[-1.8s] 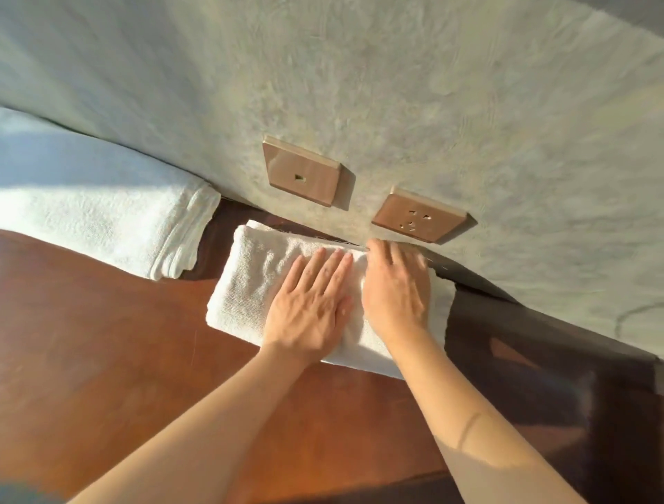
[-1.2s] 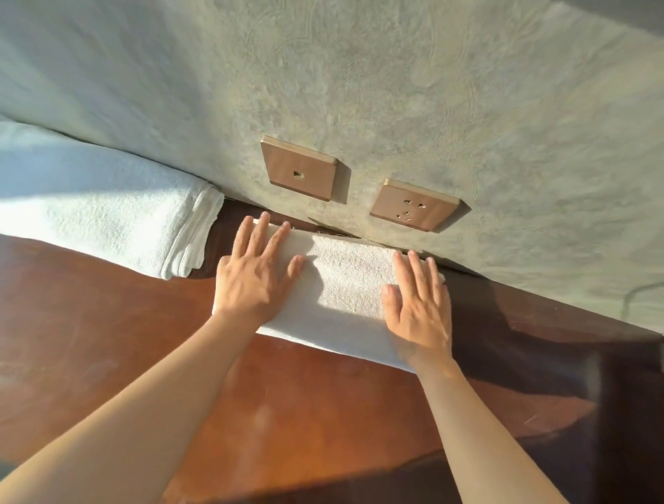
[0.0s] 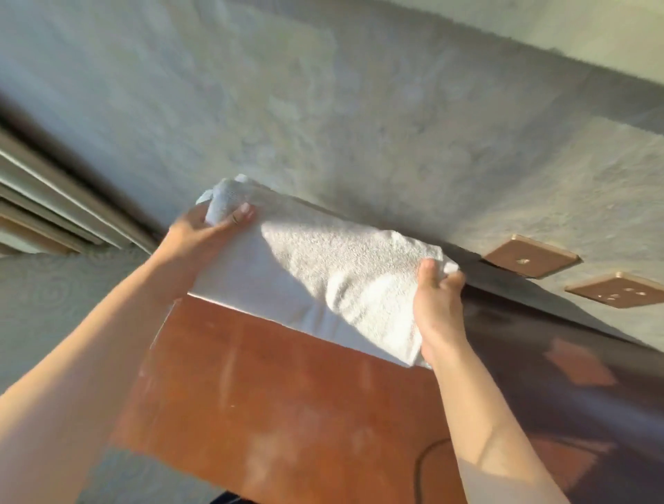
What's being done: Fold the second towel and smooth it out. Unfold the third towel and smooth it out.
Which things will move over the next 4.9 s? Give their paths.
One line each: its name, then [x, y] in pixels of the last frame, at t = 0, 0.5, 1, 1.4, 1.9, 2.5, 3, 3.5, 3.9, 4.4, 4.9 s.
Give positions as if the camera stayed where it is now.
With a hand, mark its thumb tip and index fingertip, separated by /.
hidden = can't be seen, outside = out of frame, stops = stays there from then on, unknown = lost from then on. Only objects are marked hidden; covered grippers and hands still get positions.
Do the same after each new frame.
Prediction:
folded white terry towel: [316, 272] [290, 256] [298, 255] [300, 253] [301, 254] [423, 322] stops
left hand: [257, 206]/[249, 218] [241, 187]/[216, 213] [236, 185]/[208, 177] [300, 243]/[307, 216] [300, 243]/[307, 219] [472, 359]/[444, 285] unknown
right hand: [435, 257]/[444, 269] [371, 240]/[386, 250] [385, 241]/[409, 240] [312, 258]/[331, 225] [305, 256]/[329, 229] [500, 397]/[521, 343] unknown

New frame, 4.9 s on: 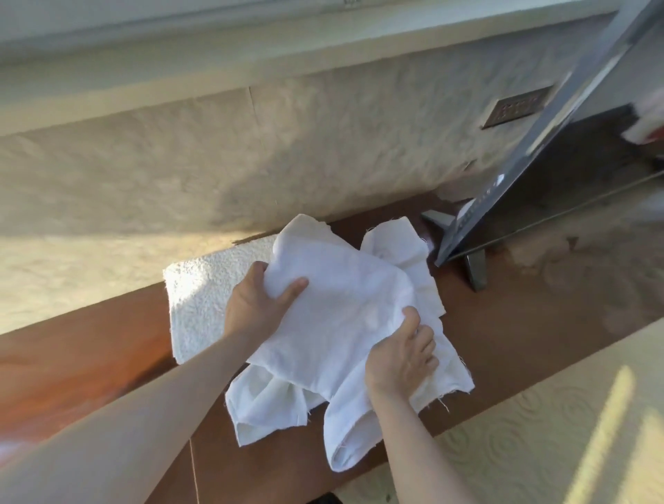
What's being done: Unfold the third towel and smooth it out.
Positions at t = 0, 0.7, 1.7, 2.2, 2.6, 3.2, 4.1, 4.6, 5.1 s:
white towel with frayed edges: [332, 317] outside outside outside outside outside outside outside outside
left hand: [302, 275]/[272, 280] outside outside outside outside outside outside outside outside
right hand: [393, 348]/[406, 315] [34, 436]/[3, 397] outside [6, 428]/[42, 388] [18, 417]/[45, 378] [65, 368]/[91, 342] [60, 329]/[64, 354] [68, 341]/[73, 321] [77, 330]/[126, 336]

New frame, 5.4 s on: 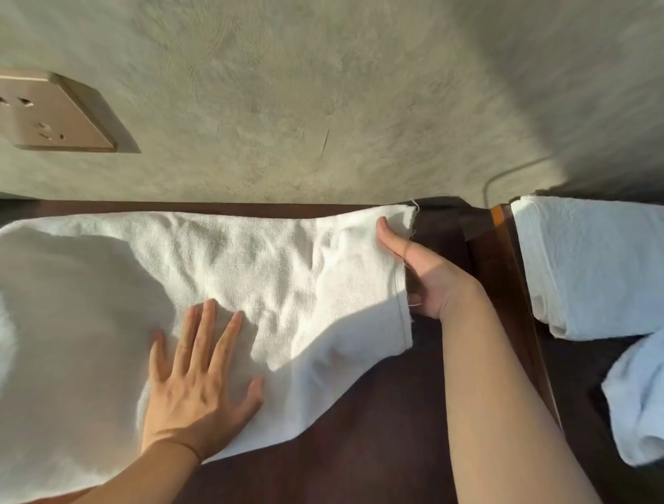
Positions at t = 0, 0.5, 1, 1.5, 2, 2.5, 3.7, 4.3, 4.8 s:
white towel with frayed edges: [176, 338] [178, 338] [178, 338] [180, 342] [176, 356] [218, 367] [297, 360] [289, 362] [283, 353]
left hand: [255, 382]/[233, 316] [255, 383]/[233, 318] [256, 383]/[233, 318] [259, 377]/[232, 313] [263, 407]/[244, 340] [421, 279]/[401, 242] [374, 312]/[379, 318] [439, 254]/[423, 228] [401, 247]/[384, 229]
right hand: [367, 224]/[355, 248] [368, 263]/[354, 250] [382, 227]/[391, 258] [353, 323]/[387, 336] [384, 360]/[419, 377] [392, 363]/[387, 344] [424, 376]/[417, 373] [443, 355]/[435, 381] [448, 351]/[473, 350]

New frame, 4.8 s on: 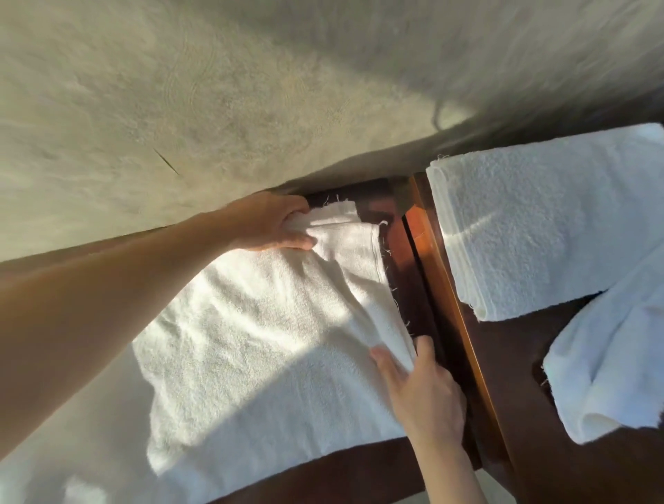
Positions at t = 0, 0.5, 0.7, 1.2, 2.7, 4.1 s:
white towel with frayed edges: [192, 385] [175, 379] [174, 381] [188, 379] [58, 450] [21, 434]
left hand: [316, 243]/[301, 224] [289, 383]/[279, 333] [288, 381]/[278, 330] [205, 401]/[195, 351] outside outside
right hand: [375, 347]/[417, 334] [328, 237]/[334, 216] [349, 240]/[343, 220] [278, 307]/[299, 263] outside/[40, 415] outside

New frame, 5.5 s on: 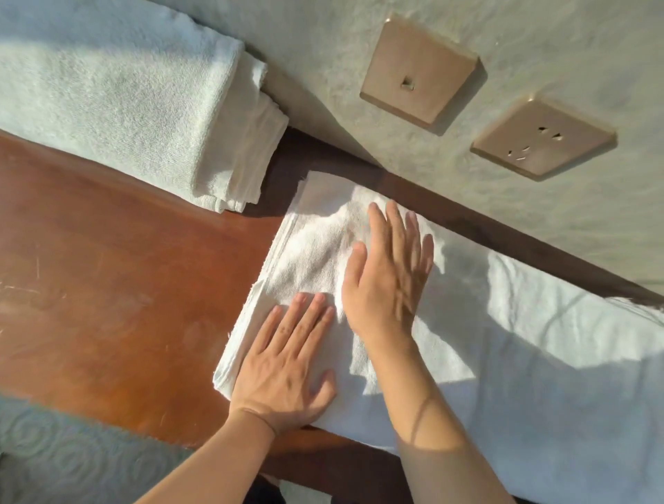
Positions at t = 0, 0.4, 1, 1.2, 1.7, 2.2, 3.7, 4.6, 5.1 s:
white towel with frayed edges: [472, 348] [470, 359] [468, 363] [475, 364] [476, 363] [476, 365] [483, 371] [484, 363] [484, 365]
left hand: [327, 371]/[323, 307] [328, 369]/[320, 318] [351, 287]/[357, 247] [367, 279]/[366, 238] [344, 227]/[315, 210] [354, 217]/[344, 215] [300, 200]/[293, 200] [391, 327]/[380, 309] [329, 249]/[313, 213]
right hand: [361, 248]/[369, 213] [359, 266]/[373, 234] [402, 324]/[430, 293] [415, 317]/[437, 289] [416, 316]/[444, 286] [421, 317]/[446, 287] [418, 321]/[443, 287] [420, 325]/[444, 292] [423, 324]/[444, 288]

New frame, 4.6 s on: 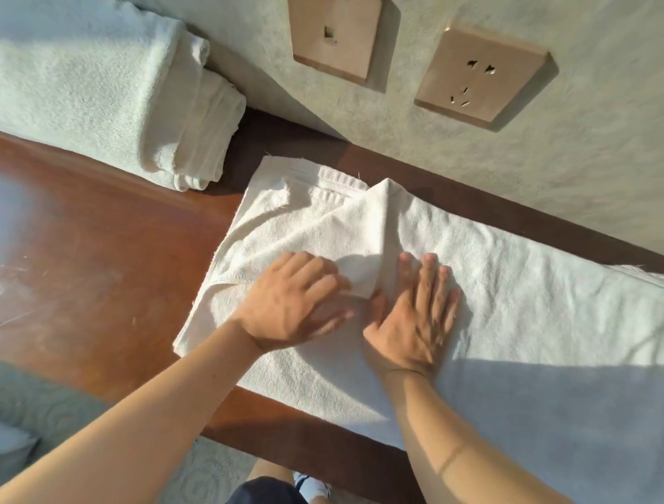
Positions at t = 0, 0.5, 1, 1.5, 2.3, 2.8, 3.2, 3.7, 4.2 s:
white towel with frayed edges: [451, 333] [452, 335] [444, 335] [444, 331] [448, 340] [448, 344] [445, 341] [412, 321] [442, 333]
left hand: [346, 295]/[339, 279] [289, 222]/[269, 187] [295, 228]/[286, 220] [247, 190]/[234, 149] [345, 212]/[347, 176] [358, 361]/[368, 315] [320, 339]/[319, 289] [469, 348]/[454, 314] [509, 343]/[503, 291]
right hand: [388, 297]/[414, 264] [390, 295]/[412, 258] [391, 293]/[416, 258] [388, 294]/[413, 257] [395, 294]/[415, 256] [408, 348]/[432, 311] [406, 346]/[434, 310] [485, 361]/[506, 333] [543, 327]/[561, 288]

